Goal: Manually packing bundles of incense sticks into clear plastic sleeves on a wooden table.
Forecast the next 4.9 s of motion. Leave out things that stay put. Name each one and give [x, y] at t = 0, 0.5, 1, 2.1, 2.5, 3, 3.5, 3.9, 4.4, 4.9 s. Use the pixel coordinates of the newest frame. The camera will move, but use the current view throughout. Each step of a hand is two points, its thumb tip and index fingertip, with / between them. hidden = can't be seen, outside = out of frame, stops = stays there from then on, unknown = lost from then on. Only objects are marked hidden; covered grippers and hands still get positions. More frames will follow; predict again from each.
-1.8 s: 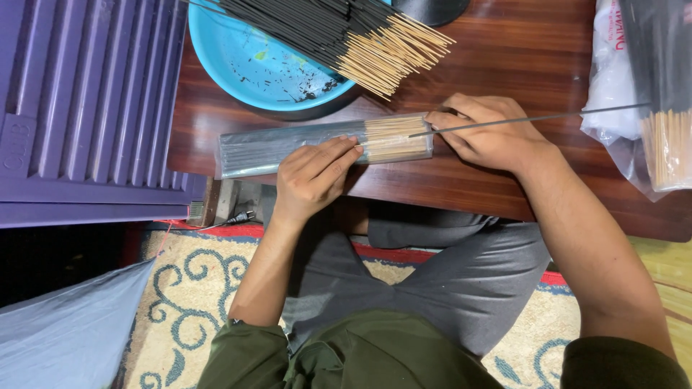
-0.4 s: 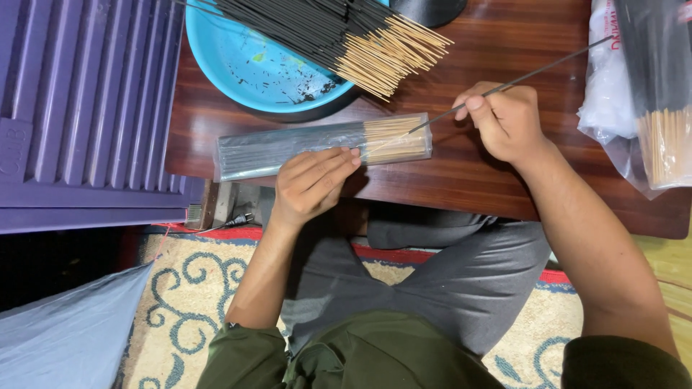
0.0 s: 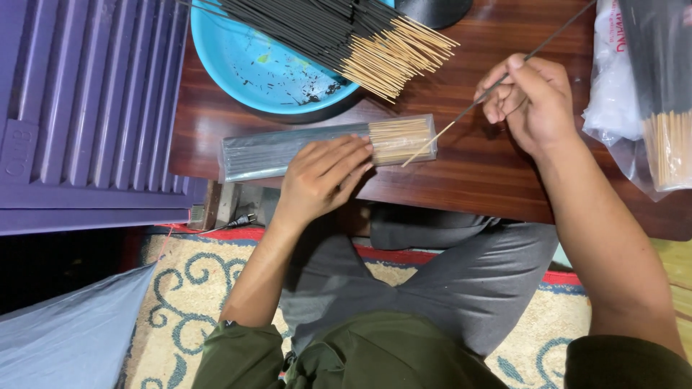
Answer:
clear plastic sleeve of incense sticks: [328, 148] [327, 149] [327, 149] [318, 149] stops
single black incense stick: [500, 82] [526, 82] [587, 57] [546, 71] [521, 66] [495, 83] [513, 110] [494, 125] [489, 105] [469, 81]
left hand: [367, 164]/[368, 146] [371, 153]/[360, 131] [367, 151]/[363, 137] [356, 145]/[350, 141] [356, 144]/[351, 142] [356, 144]/[350, 140] [364, 151]/[356, 138] [363, 151]/[360, 134] [358, 142]/[356, 134] [350, 137]/[350, 128]
right hand: [515, 60]/[493, 83] [531, 47]/[520, 24] [585, 54]/[561, 43] [585, 50]/[573, 57] [536, 55]/[535, 57] [505, 78]/[508, 74] [475, 124]/[475, 118] [462, 137]/[460, 130] [498, 99]/[489, 88] [544, 50]/[554, 40]

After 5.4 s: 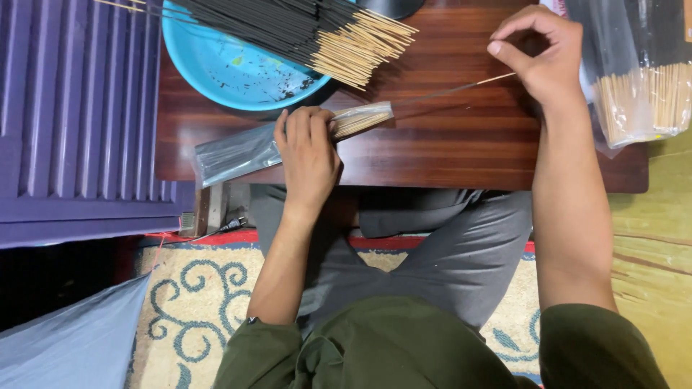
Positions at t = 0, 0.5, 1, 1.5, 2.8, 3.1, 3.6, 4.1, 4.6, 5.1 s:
single black incense stick: [416, 100] [386, 100] [352, 107] [342, 117] hidden hidden hidden hidden hidden hidden
left hand: [334, 127]/[330, 114] [332, 130]/[331, 113] [334, 128]/[332, 112] [340, 120]/[339, 113] [350, 122]/[347, 117] [347, 124]/[343, 119] [344, 126]/[346, 124] [336, 132]/[342, 127] [340, 142]/[339, 128] [341, 141]/[338, 128]
right hand: [491, 49]/[501, 40] [458, 79]/[456, 74] [453, 76]/[445, 72] [431, 87]/[429, 92] [406, 108]/[395, 108] [410, 104]/[405, 105] [397, 111]/[391, 110] [393, 120]/[391, 120] [414, 122]/[399, 116] [415, 122]/[400, 117]

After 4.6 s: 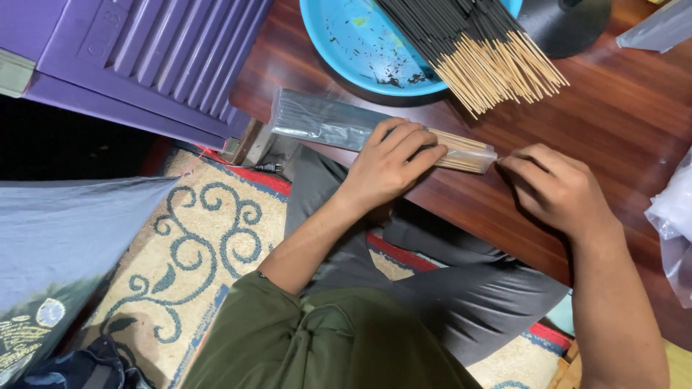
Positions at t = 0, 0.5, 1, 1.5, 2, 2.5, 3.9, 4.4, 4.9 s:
left hand: [433, 157]/[442, 144] [433, 157]/[440, 144] [436, 158]/[448, 143] [443, 155]/[455, 152] [448, 156]/[453, 154] [438, 122]/[446, 114] [456, 34]/[464, 21] [452, 41]/[465, 24] [485, 87]/[487, 80]
right hand: [514, 171]/[504, 160] [515, 172]/[505, 160] [508, 170]/[503, 159] [505, 155]/[502, 154] [506, 152]/[501, 156] [516, 146]/[513, 145] [541, 137]/[543, 132] stops

